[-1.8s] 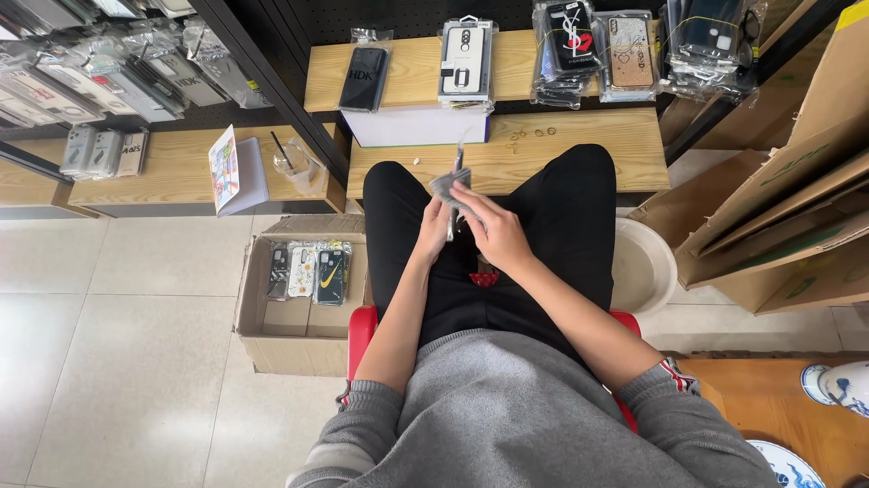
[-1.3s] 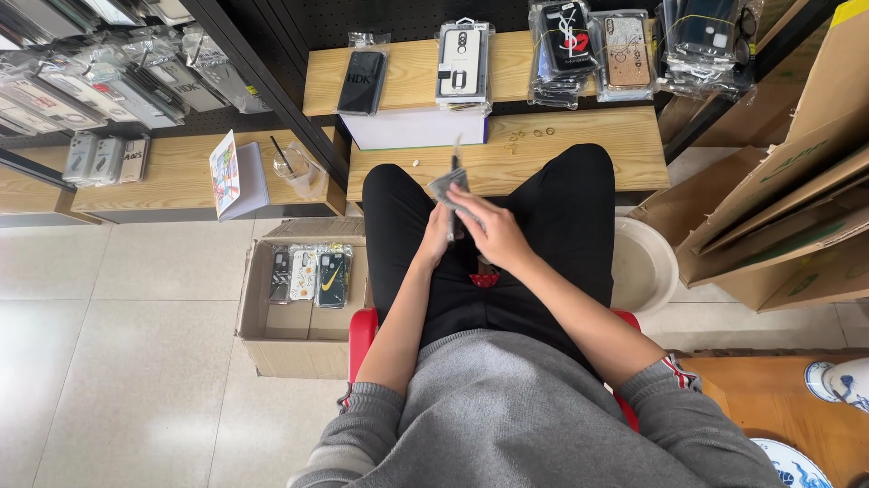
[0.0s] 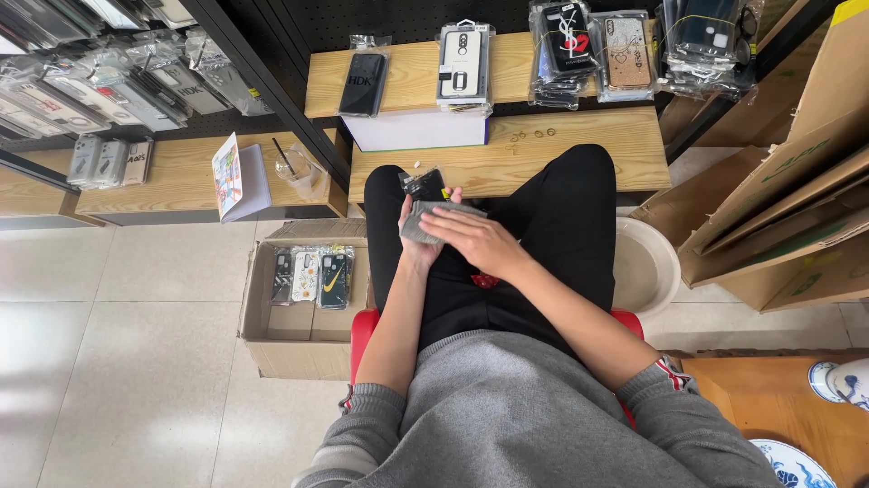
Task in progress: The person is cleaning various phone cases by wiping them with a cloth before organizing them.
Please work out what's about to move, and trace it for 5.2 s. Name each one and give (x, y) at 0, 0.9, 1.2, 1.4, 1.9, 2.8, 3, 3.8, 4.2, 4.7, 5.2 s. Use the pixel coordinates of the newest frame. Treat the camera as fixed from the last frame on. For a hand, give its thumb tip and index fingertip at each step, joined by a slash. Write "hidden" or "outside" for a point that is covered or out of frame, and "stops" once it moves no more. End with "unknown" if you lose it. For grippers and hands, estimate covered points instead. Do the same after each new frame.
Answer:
gray cleaning cloth: (428, 224) (437, 198) (450, 188) (463, 178) (467, 179) (475, 195) (490, 180) (492, 182) (510, 178) (481, 203) (475, 210)
bagged black phone case with yellow sticker: (426, 194) (441, 177) (435, 186) (452, 193) (461, 197) (471, 206) (478, 215) (478, 216) (480, 212) (475, 210) (472, 203)
left hand: (411, 194)/(448, 189) (438, 194)/(439, 183) (432, 189)/(420, 174) (446, 185)/(433, 167) (451, 184)/(444, 170) (460, 194)/(462, 185) (479, 200)/(479, 191) (476, 188)/(484, 197) (467, 195)/(482, 194) (451, 183)/(475, 189) (427, 191)/(459, 194)
right hand: (446, 235)/(422, 226) (459, 218)/(439, 203) (467, 210)/(452, 193) (478, 199)/(466, 178) (480, 201)/(468, 180) (471, 206)/(468, 196) (484, 193)/(485, 183) (485, 193)/(486, 187) (503, 181)/(509, 179) (475, 207)/(475, 198) (467, 210)/(464, 204)

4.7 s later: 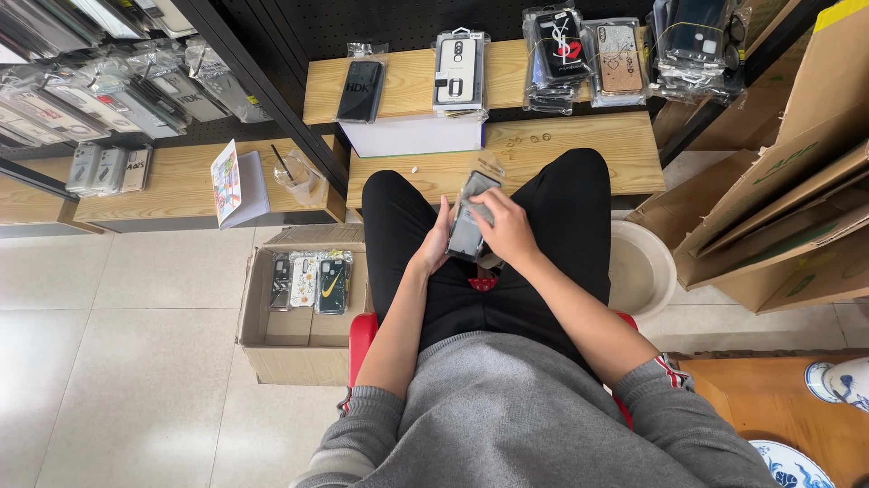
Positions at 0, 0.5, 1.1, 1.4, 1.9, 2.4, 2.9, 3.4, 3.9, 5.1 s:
gray cleaning cloth: (478, 207) (471, 215) (479, 205) (453, 221) (473, 206) (491, 189) (473, 201) (460, 212) (502, 181) (494, 182)
bagged black phone case with yellow sticker: (471, 214) (469, 208) (470, 216) (457, 198) (465, 208) (471, 211) (458, 202) (443, 196) (474, 214) (470, 210)
left hand: (447, 188)/(472, 194) (424, 196)/(455, 199) (439, 190)/(472, 193) (418, 191)/(449, 189) (436, 187)/(458, 193) (453, 184)/(466, 190) (442, 186)/(455, 189) (427, 184)/(435, 183) (472, 198)/(472, 192) (475, 197)/(465, 188)
right hand: (472, 212)/(471, 203) (464, 214)/(461, 209) (475, 210)/(471, 201) (455, 236)/(450, 231) (473, 215)/(466, 206) (485, 197)/(485, 186) (470, 212)/(466, 202) (460, 226)/(456, 219) (495, 187)/(499, 181) (490, 194)/(490, 185)

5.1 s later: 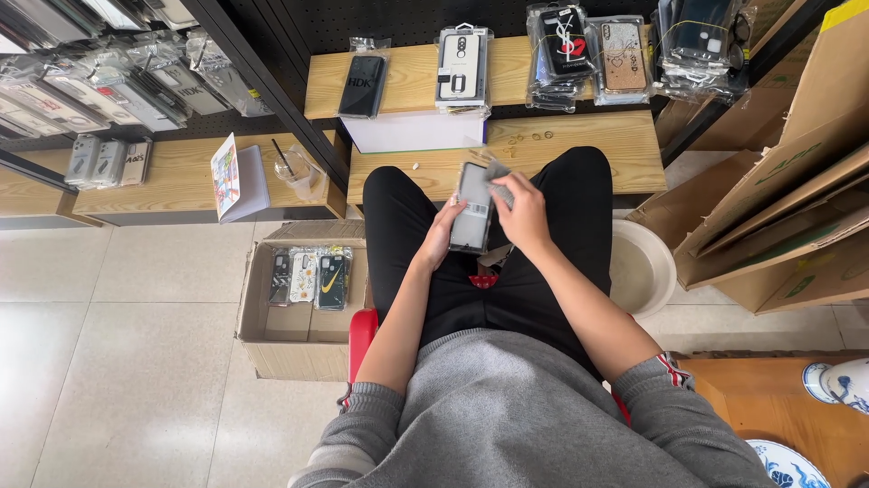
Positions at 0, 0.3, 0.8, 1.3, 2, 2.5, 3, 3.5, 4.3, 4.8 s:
gray cleaning cloth: (497, 180) (471, 197) (483, 191) (499, 181) (500, 180) (498, 182) (488, 190) (478, 204) (493, 182) (483, 200)
bagged black phone case with yellow sticker: (472, 207) (452, 196) (457, 198) (468, 203) (474, 209) (476, 215) (473, 217) (470, 212) (475, 222) (465, 204)
left hand: (478, 195)/(468, 186) (444, 188)/(438, 179) (447, 187)/(442, 182) (460, 192)/(456, 183) (476, 198)/(471, 186) (478, 201)/(474, 193) (472, 201)/(480, 204) (461, 190)/(473, 200) (478, 199)/(479, 200) (463, 191)/(454, 187)
right hand: (492, 192)/(493, 182) (470, 211)/(469, 201) (477, 202)/(477, 195) (494, 188)/(496, 182) (493, 191)/(493, 182) (489, 191)/(493, 183) (480, 198)/(480, 188) (473, 210)/(470, 199) (484, 193)/(487, 186) (476, 208)/(475, 200)

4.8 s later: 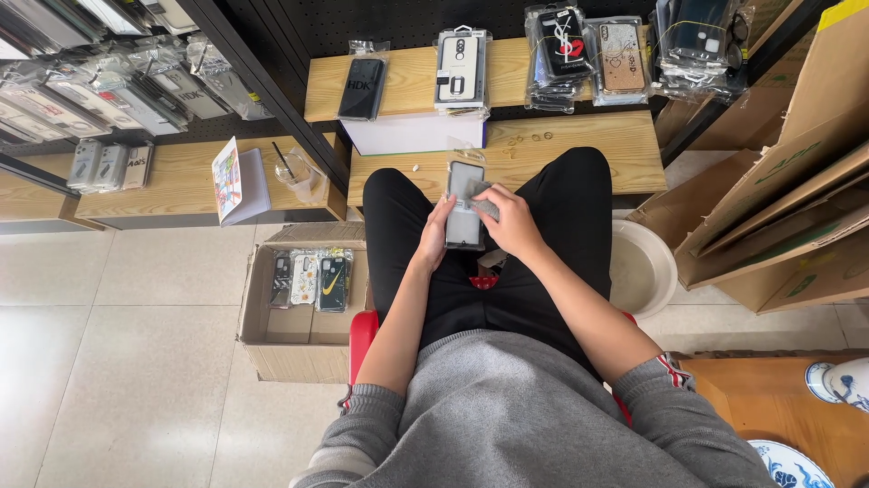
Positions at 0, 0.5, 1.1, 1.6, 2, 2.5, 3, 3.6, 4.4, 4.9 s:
gray cleaning cloth: (482, 201) (498, 180) (481, 197) (485, 193) (497, 178) (505, 174) (477, 203) (470, 210) (462, 211) (492, 187)
bagged black phone case with yellow sticker: (464, 205) (471, 208) (464, 204) (469, 211) (474, 221) (476, 218) (465, 207) (464, 212) (453, 198) (466, 206)
left hand: (461, 192)/(453, 187) (467, 196)/(462, 187) (457, 190)/(451, 184) (460, 196)/(476, 200) (475, 203)/(489, 209) (470, 198)/(493, 214) (454, 193)/(473, 201) (453, 196)/(468, 206) (432, 195)/(452, 197) (449, 190)/(472, 194)
right hand: (475, 208)/(474, 200) (491, 189)/(494, 182) (475, 206)/(475, 197) (475, 201)/(477, 194) (486, 187)/(489, 180) (497, 180)/(501, 175) (473, 209)/(471, 199) (461, 217)/(458, 209) (461, 223)/(456, 217) (484, 196)/(484, 186)

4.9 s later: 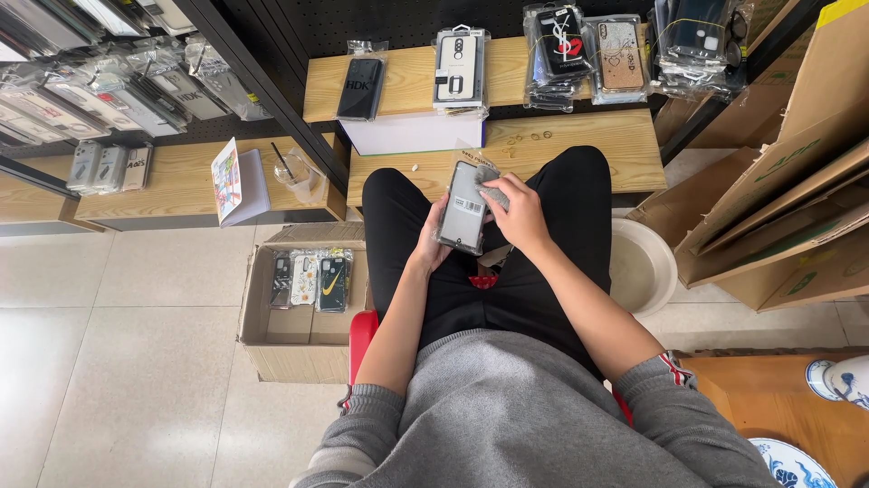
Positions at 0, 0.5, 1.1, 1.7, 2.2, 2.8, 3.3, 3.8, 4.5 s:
gray cleaning cloth: (492, 187) (463, 219) (494, 197) (483, 193) (476, 196) (479, 200) stops
bagged black phone case with yellow sticker: (466, 206) (454, 201) (465, 202) (468, 205) (477, 208) (442, 140) (452, 41) (459, 54) (457, 63)
left hand: (449, 190)/(471, 194) (434, 191)/(455, 193) (461, 198)/(443, 173) (464, 201)/(461, 181) (471, 211)/(469, 192) (436, 136)/(433, 124) (446, 39)/(440, 48) (456, 53)/(427, 46) (376, 100)/(339, 83)
right hand: (483, 196)/(483, 186) (457, 223)/(452, 218) (483, 189)/(484, 183) (475, 203)/(476, 193) (469, 208)/(469, 199) (472, 205)/(471, 199) (462, 197)/(464, 193) (461, 193)/(463, 190) (466, 201)/(465, 197)

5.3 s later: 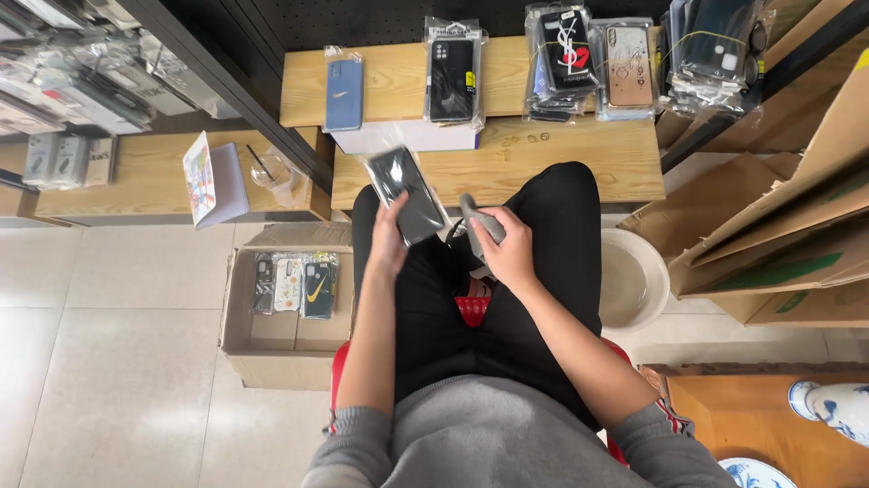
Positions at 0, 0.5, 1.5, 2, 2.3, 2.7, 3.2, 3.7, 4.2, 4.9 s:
gray cleaning cloth: (479, 225) (456, 238) (456, 236) (490, 210) (493, 208) (466, 225) (482, 216) (484, 217) (464, 233) (443, 248)
bagged black HDK phone case: (406, 194) (446, 224) (442, 221) (467, 243) (468, 240) (456, 230) (462, 234) (465, 236) (462, 234) (440, 215)
left hand: (406, 196)/(402, 186) (420, 215)/(451, 210) (417, 212)/(447, 206) (454, 226)/(484, 233) (454, 223)/(479, 226) (436, 215)/(461, 214) (440, 217)/(471, 221) (450, 220)/(470, 220) (445, 217)/(463, 215) (411, 213)/(436, 204)
right hand: (473, 219)/(476, 214) (458, 254)/(449, 244) (458, 249)/(448, 239) (479, 220)/(478, 210) (485, 219)/(482, 209) (462, 240)/(453, 229) (473, 230)/(470, 219) (477, 228)/(472, 216) (462, 242)/(453, 232) (444, 263)/(435, 258)

